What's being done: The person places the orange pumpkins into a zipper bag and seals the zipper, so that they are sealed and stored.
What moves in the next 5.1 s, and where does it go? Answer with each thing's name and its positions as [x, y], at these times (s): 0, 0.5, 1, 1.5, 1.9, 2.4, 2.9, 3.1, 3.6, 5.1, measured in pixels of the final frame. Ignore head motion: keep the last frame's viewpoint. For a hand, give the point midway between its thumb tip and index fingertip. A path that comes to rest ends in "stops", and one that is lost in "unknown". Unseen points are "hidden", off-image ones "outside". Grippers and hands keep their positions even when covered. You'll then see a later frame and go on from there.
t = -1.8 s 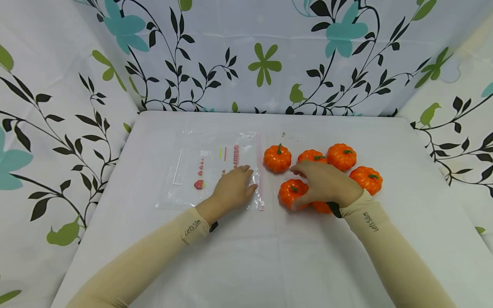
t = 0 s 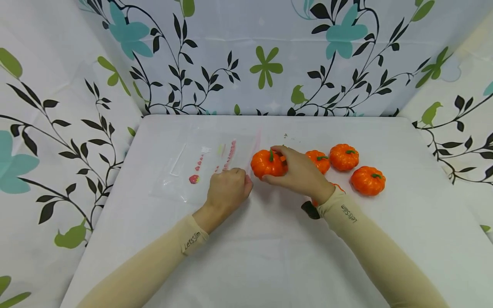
small orange pumpkin: [267, 165] [257, 170] [248, 176] [245, 169] [235, 172] [211, 172] [204, 169] stops
small orange pumpkin: [327, 193] [327, 193] [327, 193] [327, 193] [327, 193] [327, 193] [327, 193] [327, 193] [327, 193] [307, 193]
right hand: [263, 163] [252, 170] [243, 179] [251, 171] [250, 175] [242, 179] [255, 175] [277, 165] [312, 166] [304, 193]

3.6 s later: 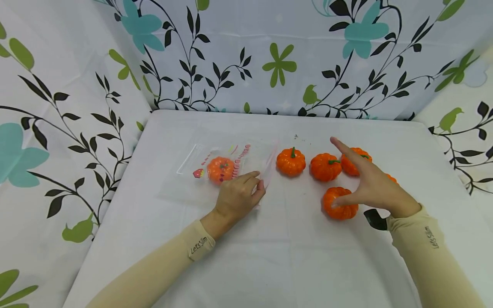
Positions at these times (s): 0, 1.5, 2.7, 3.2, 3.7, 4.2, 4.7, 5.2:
small orange pumpkin: [340, 204] [319, 199] [263, 176] [251, 173] [243, 175] [241, 175] [223, 178] [222, 180]
right hand: [326, 170] [315, 197] [260, 178] [246, 172] [258, 172] [258, 179] [253, 183] [260, 181]

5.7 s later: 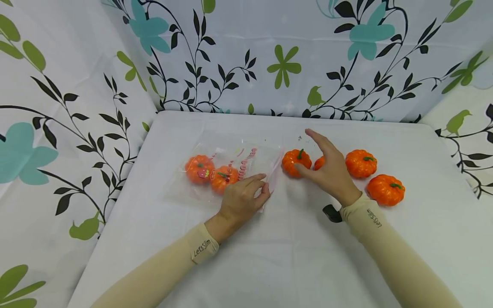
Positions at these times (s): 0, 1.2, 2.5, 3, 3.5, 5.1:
small orange pumpkin: [296, 163] [296, 165] [257, 169] [250, 161] [246, 158] [218, 157]
right hand: [295, 148] [295, 166] [256, 169] [250, 162] [262, 165] unknown

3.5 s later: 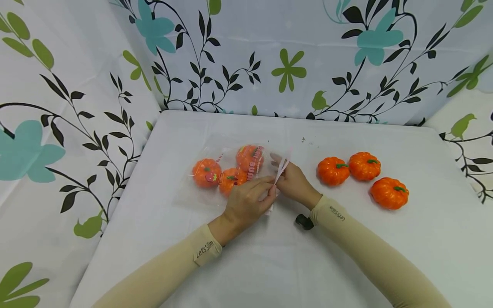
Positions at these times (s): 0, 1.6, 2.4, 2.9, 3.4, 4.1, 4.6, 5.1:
small orange pumpkin: [250, 159] [218, 155] stops
small orange pumpkin: [333, 171] [333, 171] [333, 171] [333, 171] [327, 169] [290, 177] [265, 167] [253, 163]

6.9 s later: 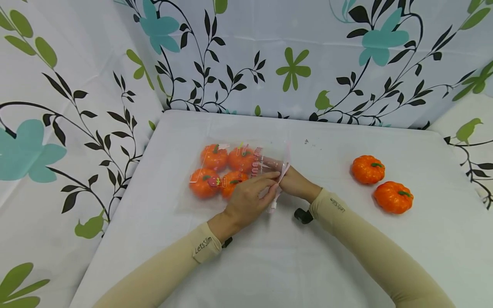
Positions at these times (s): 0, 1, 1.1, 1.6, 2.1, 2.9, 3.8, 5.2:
small orange pumpkin: [393, 198] [393, 198] [393, 198] [393, 198] [393, 197] [362, 191] [285, 181] [262, 181]
right hand: [258, 167] [325, 167] [341, 166] [394, 177] [389, 195] [359, 191] [283, 181] [268, 182]

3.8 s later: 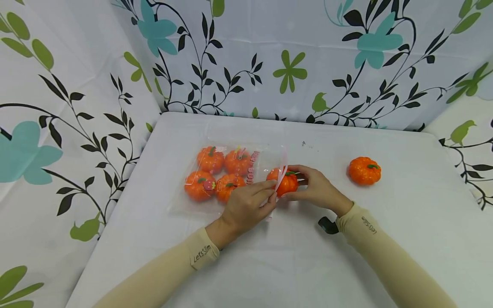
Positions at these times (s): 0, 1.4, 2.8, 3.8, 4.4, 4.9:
small orange pumpkin: [282, 181] [259, 182] stops
small orange pumpkin: [364, 171] [364, 171] [364, 171] [364, 171] [365, 171] [350, 171]
right hand: [280, 182] [265, 183] [300, 175] [365, 166] [362, 171] [347, 172]

